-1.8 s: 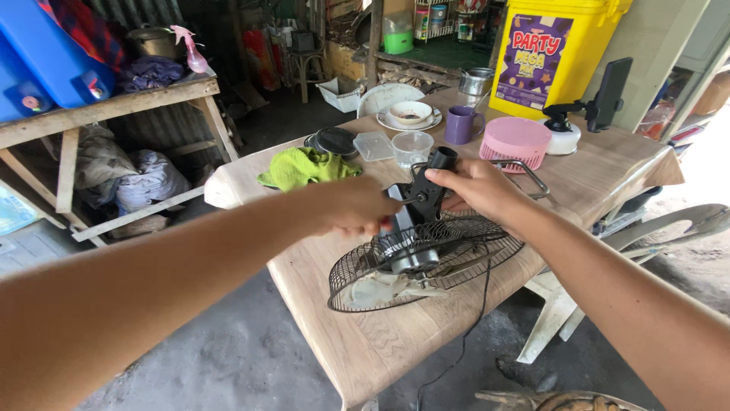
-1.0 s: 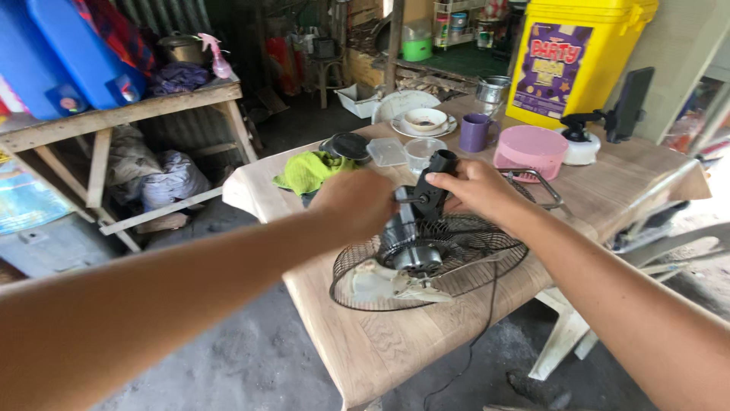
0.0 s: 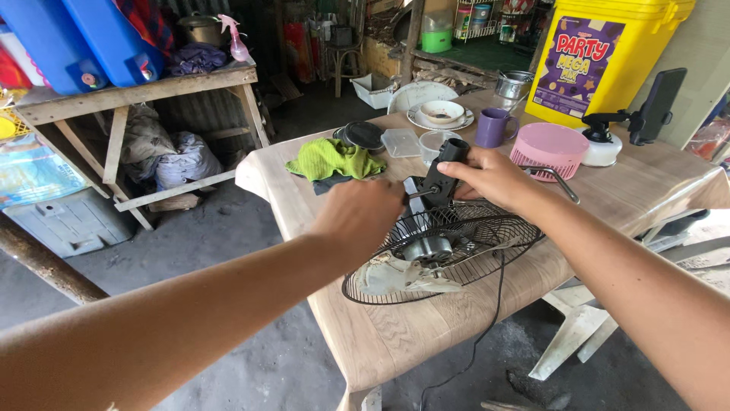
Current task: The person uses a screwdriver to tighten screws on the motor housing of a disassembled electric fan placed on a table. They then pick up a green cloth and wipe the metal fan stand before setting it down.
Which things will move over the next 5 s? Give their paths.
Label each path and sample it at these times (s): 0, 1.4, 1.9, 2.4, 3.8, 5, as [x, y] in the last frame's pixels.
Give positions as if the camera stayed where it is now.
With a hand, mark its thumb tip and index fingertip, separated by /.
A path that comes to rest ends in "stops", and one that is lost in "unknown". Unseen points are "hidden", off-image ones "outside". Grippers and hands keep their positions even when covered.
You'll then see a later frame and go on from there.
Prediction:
black fan head with motor, wire guard and blades: [428, 237] [423, 241] [409, 235] [404, 240] [381, 222] [390, 244]
black-handled screwdriver: [404, 199] [390, 201] [322, 217] hidden hidden hidden
small metal wing nut: hidden hidden hidden hidden [398, 194] [379, 194]
left hand: [394, 209]/[389, 206] [389, 209]/[381, 192] [330, 217]/[322, 232] [369, 196]/[375, 193] [369, 185]/[358, 172] [374, 218]/[362, 190]
right hand: [443, 167]/[443, 168] [437, 168]/[441, 169] [429, 165]/[423, 174] [429, 181]/[419, 175] [400, 198]/[399, 189] [389, 198]/[378, 190]

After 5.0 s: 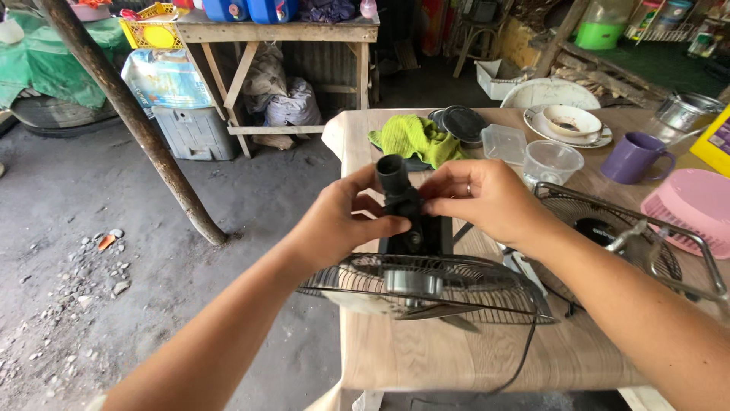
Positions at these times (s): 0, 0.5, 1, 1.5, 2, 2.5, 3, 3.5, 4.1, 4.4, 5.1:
black fan head with motor, wire guard and blades: [414, 265] [399, 284] [399, 285] [397, 286] [404, 283] stops
small metal wing nut: [422, 202] [412, 208] [412, 208] [410, 213] [415, 206] [415, 206] [413, 205] [413, 204] stops
left hand: [403, 230]/[401, 193] [393, 247]/[385, 209] [392, 247]/[387, 204] [394, 245]/[386, 205] [396, 246]/[386, 207] [396, 247]/[385, 210] [395, 248]/[387, 210] [396, 247]/[389, 204] [396, 244]/[392, 200] stops
right hand: [432, 210]/[423, 196] [429, 221]/[423, 204] [427, 219]/[417, 205] [420, 225]/[417, 213] [425, 221]/[417, 203] [428, 218]/[421, 203] [430, 217]/[416, 201] [428, 209]/[418, 203] [414, 198]/[415, 214] [429, 175]/[424, 207] [422, 208]/[417, 209]

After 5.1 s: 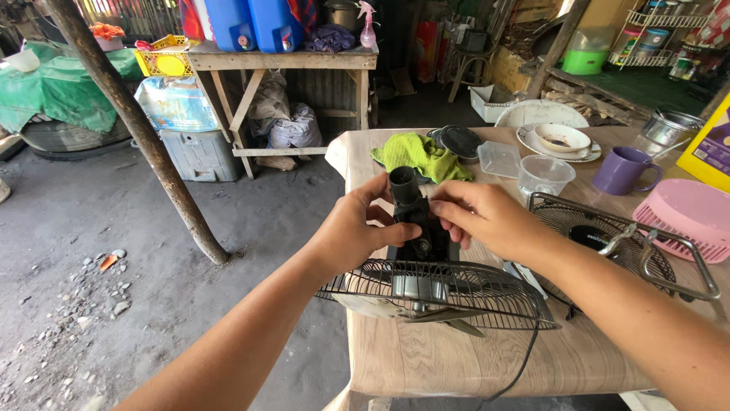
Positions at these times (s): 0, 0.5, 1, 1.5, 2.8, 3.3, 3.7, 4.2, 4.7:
left hand: [416, 237]/[413, 196] [418, 240]/[412, 209] [419, 241]/[412, 207] [417, 234]/[411, 203] [419, 230]/[414, 196] [417, 226]/[409, 199] [419, 225]/[414, 197] [420, 221]/[415, 191] [417, 229]/[412, 198]
right hand: [438, 210]/[433, 212] [445, 218]/[437, 210] [442, 218]/[438, 219] [442, 211]/[434, 205] [439, 210]/[433, 203] [440, 205]/[436, 192] [433, 199]/[439, 220] [434, 201]/[436, 217] [439, 203]/[429, 207]

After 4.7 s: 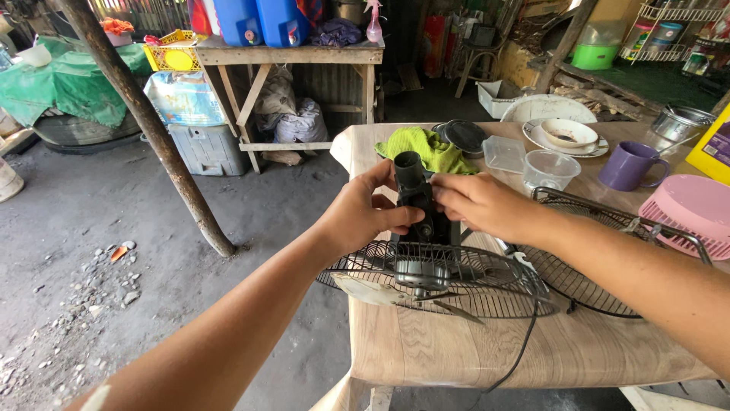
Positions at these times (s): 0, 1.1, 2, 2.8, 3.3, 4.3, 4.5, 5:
left hand: [418, 218]/[413, 187] [418, 219]/[411, 191] [417, 218]/[411, 188] [420, 217]/[411, 190] [424, 221]/[417, 188] [427, 217]/[416, 188] [427, 216]/[419, 186] [447, 219]/[435, 177]
right hand: [440, 192]/[431, 197] [442, 189]/[448, 211] [436, 195]/[429, 197] [440, 200]/[431, 189] [441, 184]/[449, 211] [448, 192]/[426, 194] [447, 200]/[427, 194] [465, 190]/[453, 207]

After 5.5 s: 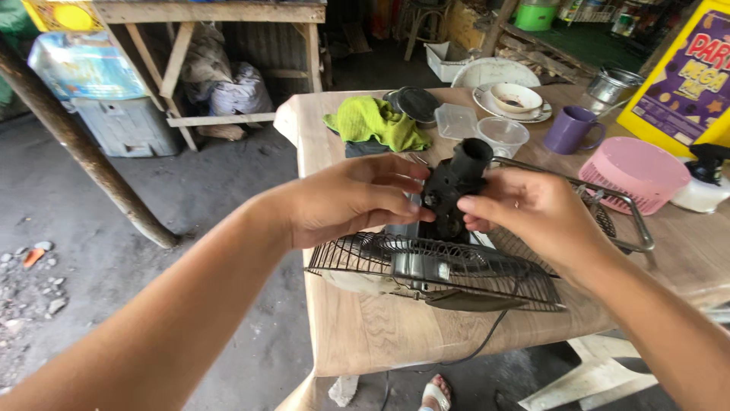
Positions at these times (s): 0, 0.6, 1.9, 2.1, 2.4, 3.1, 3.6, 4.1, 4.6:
black fan head with motor, wire guard and blades: [424, 253] [449, 248] [409, 253] [407, 255] [406, 255] [415, 249] [414, 243] stops
black-handled screwdriver: hidden hidden [337, 237] [341, 236] [343, 237] [348, 217] [361, 205] [358, 201] [348, 198]
left hand: [423, 211]/[434, 176] [367, 244]/[360, 238] [312, 241]/[322, 277] [319, 237]/[323, 278] [344, 223]/[354, 267] [339, 205]/[343, 239] [359, 205]/[345, 238] [360, 207]/[348, 228] [351, 191]/[331, 224]
right hand: [468, 208]/[458, 188] [504, 217]/[501, 197] [429, 205]/[428, 186] [427, 206]/[426, 184] [427, 210]/[430, 187] [461, 180]/[447, 178] [463, 176]/[454, 182] [462, 175]/[453, 180] [454, 180]/[448, 189]

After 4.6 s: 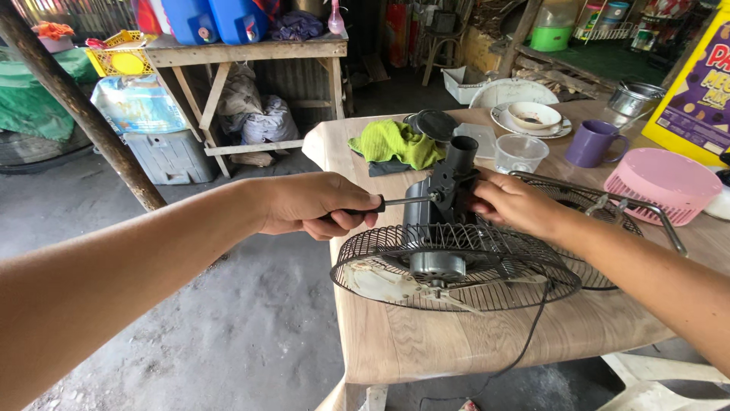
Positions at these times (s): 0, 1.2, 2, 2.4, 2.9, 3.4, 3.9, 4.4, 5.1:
black-handled screwdriver: [376, 204] [378, 197] [388, 193] [383, 203] [388, 198] [384, 193] [388, 205] [390, 199] [392, 199]
left hand: [380, 198]/[362, 228] [372, 187]/[367, 218] [384, 193]/[369, 210] [389, 205]/[375, 220] [382, 183]/[375, 217] [391, 177]/[371, 195] [381, 194]/[378, 220] [387, 195]/[374, 216] [394, 197]/[373, 227]
right hand: [476, 192]/[470, 200] [461, 200]/[446, 169] [468, 200]/[455, 181] [466, 199]/[453, 184] [467, 201]/[455, 184] [464, 202]/[452, 185] [487, 194]/[477, 196] [486, 187]/[478, 193] [488, 194]/[484, 208]

